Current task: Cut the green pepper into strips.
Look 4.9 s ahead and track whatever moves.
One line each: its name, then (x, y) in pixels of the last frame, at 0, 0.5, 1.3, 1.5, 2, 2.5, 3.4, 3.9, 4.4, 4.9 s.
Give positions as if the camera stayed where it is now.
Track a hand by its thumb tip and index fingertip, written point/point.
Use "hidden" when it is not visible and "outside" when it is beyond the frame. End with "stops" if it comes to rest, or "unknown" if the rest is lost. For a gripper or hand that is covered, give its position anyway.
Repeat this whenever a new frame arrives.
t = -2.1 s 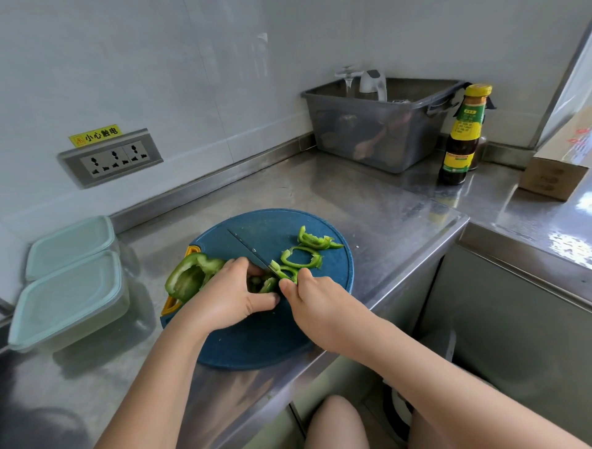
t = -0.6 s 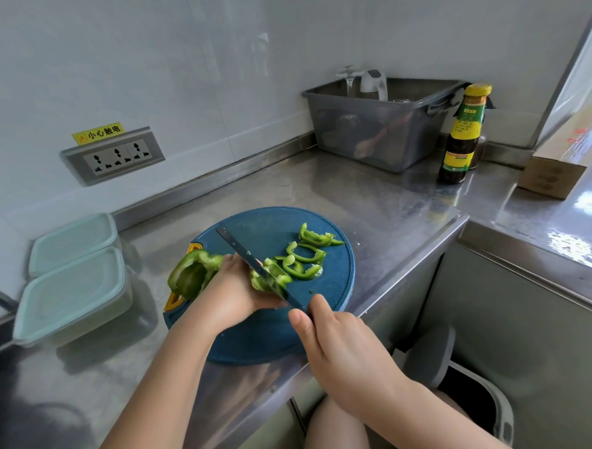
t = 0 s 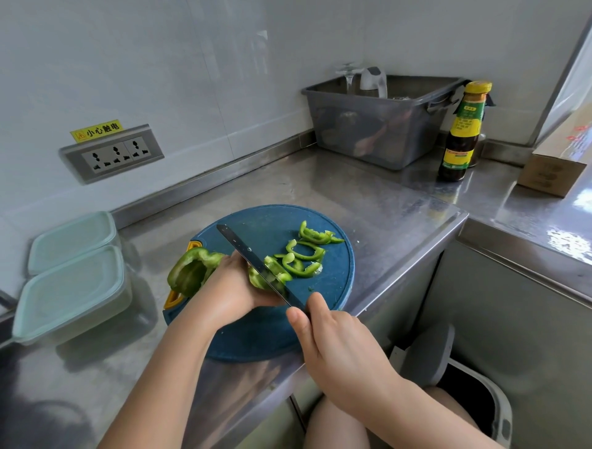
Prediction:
black kitchen knife: (271, 280) (271, 277) (261, 259) (260, 253) (257, 254) (275, 268) (264, 290) (266, 284) (264, 278) (264, 264)
left hand: (288, 296)/(269, 277) (289, 301)/(270, 274) (282, 290)/(263, 273) (288, 297)/(266, 273) (275, 294)/(259, 273) (275, 311)/(268, 277) (280, 315)/(281, 304) (285, 316)/(287, 282) (288, 307)/(270, 276) (284, 311)/(257, 285)
right hand: (286, 312)/(310, 329) (282, 305)/(308, 319) (275, 271)/(294, 296) (277, 261)/(286, 286) (282, 277)/(277, 269) (285, 264)/(299, 298) (277, 316)/(312, 342) (275, 306)/(306, 336) (271, 296)/(297, 324) (275, 272)/(283, 294)

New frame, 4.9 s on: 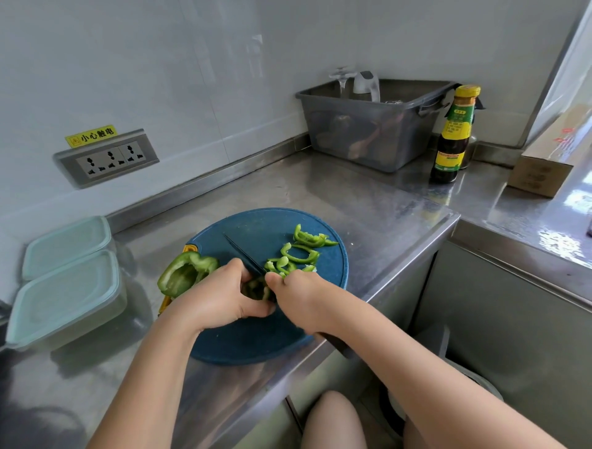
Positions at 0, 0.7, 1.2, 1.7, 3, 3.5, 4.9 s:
black kitchen knife: (258, 267) (272, 274) (253, 294) (253, 295) (249, 279) (250, 269) (246, 283)
green pepper piece: (255, 288) (253, 291) (250, 293) (251, 292) (252, 288) (252, 289) (244, 294)
left hand: (278, 313)/(252, 287) (270, 323)/(250, 282) (271, 326)/(264, 307) (271, 317)/(253, 308) (274, 304)/(260, 279) (272, 311)/(247, 289) (264, 313)/(236, 283)
right hand: (269, 274)/(277, 296) (274, 262)/(285, 304) (272, 318)/(304, 352) (269, 325)/(301, 356) (260, 297)/(290, 336) (275, 286)/(264, 268) (265, 302)/(308, 339)

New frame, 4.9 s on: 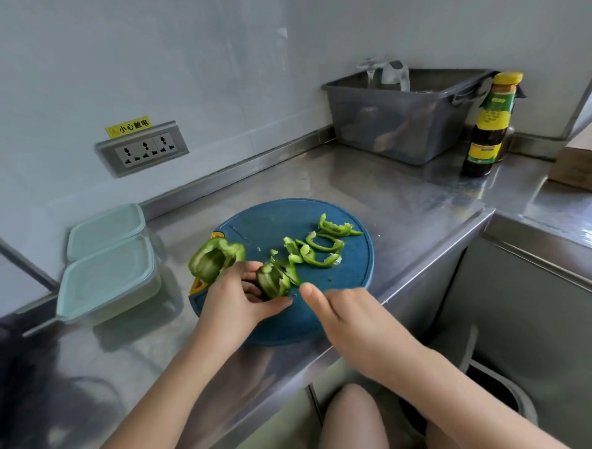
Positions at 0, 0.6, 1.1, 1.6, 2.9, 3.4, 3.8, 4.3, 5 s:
black kitchen knife: (278, 268) (275, 292) (274, 290) (268, 282) (265, 259) (262, 256) (300, 249) (286, 286) (282, 288)
left hand: (292, 299)/(265, 269) (288, 305)/(266, 277) (284, 306)/(266, 278) (279, 305)/(266, 282) (279, 306)/(266, 273) (283, 304)/(274, 275) (286, 309)/(266, 260) (294, 301)/(275, 281) (279, 299)/(265, 292)
right hand: (296, 287)/(338, 325) (296, 323)/(327, 354) (301, 328)/(321, 353) (275, 303)/(305, 341) (277, 257)/(292, 288) (268, 251)/(285, 290) (307, 226)/(324, 269) (300, 306)/(343, 348) (296, 309)/(336, 350)

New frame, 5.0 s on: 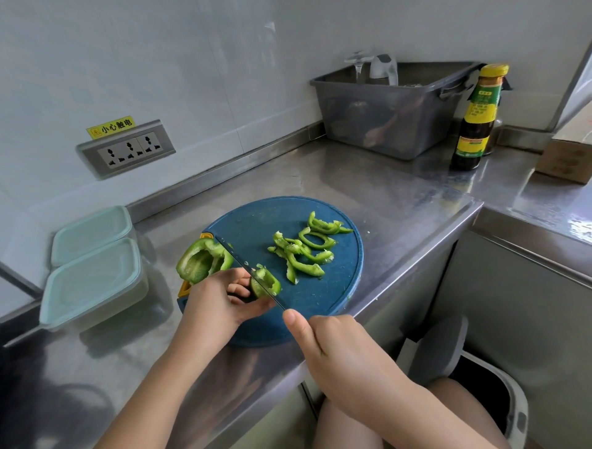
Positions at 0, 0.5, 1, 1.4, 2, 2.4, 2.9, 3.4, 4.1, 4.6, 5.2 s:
black kitchen knife: (267, 290) (262, 286) (256, 275) (256, 273) (250, 264) (255, 257) (294, 246) (269, 289) (265, 293) (258, 288) (263, 289)
left hand: (268, 300)/(254, 293) (269, 297)/(254, 289) (276, 301)/(264, 289) (273, 299)/(263, 292) (270, 306)/(260, 289) (276, 314)/(270, 284) (278, 310)/(261, 267) (272, 301)/(261, 286) (271, 300)/(257, 286) (274, 298)/(257, 284) (274, 302)/(257, 298)
right hand: (282, 311)/(323, 351) (274, 311)/(304, 352) (261, 291)/(292, 334) (260, 284)/(283, 327) (275, 296)/(264, 261) (271, 256)/(272, 282) (297, 230)/(298, 285) (286, 307)/(326, 352) (281, 316)/(323, 358) (278, 317)/(316, 355) (278, 312)/(316, 358)

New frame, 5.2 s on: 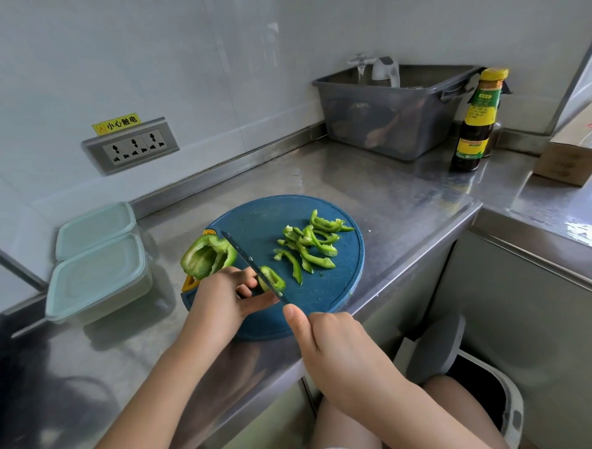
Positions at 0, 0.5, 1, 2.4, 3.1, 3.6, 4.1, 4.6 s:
black kitchen knife: (268, 283) (267, 281) (260, 276) (305, 262) (267, 280) (283, 287) stops
left hand: (278, 296)/(260, 292) (276, 294)/(255, 286) (276, 292)/(263, 282) (275, 301)/(257, 262) (276, 298)/(263, 277) (278, 298)/(264, 277) (279, 296)/(268, 278) (280, 296)/(267, 273)
right hand: (282, 305)/(319, 351) (280, 305)/(306, 351) (270, 289)/(297, 336) (306, 253)/(322, 302) (282, 298)/(321, 340) (291, 285)/(305, 342) (291, 290)/(318, 340) (290, 296)/(321, 349)

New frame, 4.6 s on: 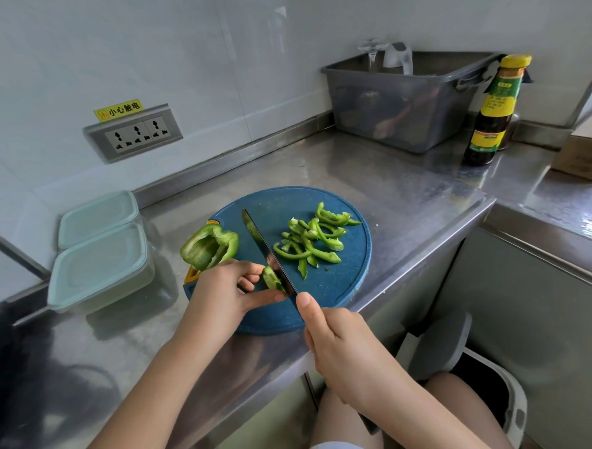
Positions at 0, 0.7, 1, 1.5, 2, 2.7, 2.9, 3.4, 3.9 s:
black kitchen knife: (284, 280) (271, 268) (266, 263) (290, 251) (283, 278) (276, 286) (276, 288) stops
green pepper piece: (272, 280) (273, 279) (267, 279) (268, 278) (273, 286) (276, 290) (276, 293) stops
left hand: (284, 290)/(271, 267) (288, 293)/(263, 284) (289, 293)/(265, 291) (284, 300)/(265, 263) (265, 277)/(261, 275) (263, 272)/(259, 274) (262, 272)/(259, 286) (269, 279)/(264, 290) (270, 280)/(272, 285)
right hand: (295, 292)/(325, 347) (279, 288)/(309, 336) (278, 270)/(299, 312) (289, 240)/(302, 282) (287, 273)/(308, 322) (286, 288)/(321, 332) (283, 288)/(319, 332) (284, 288)/(309, 335) (286, 286)/(310, 340)

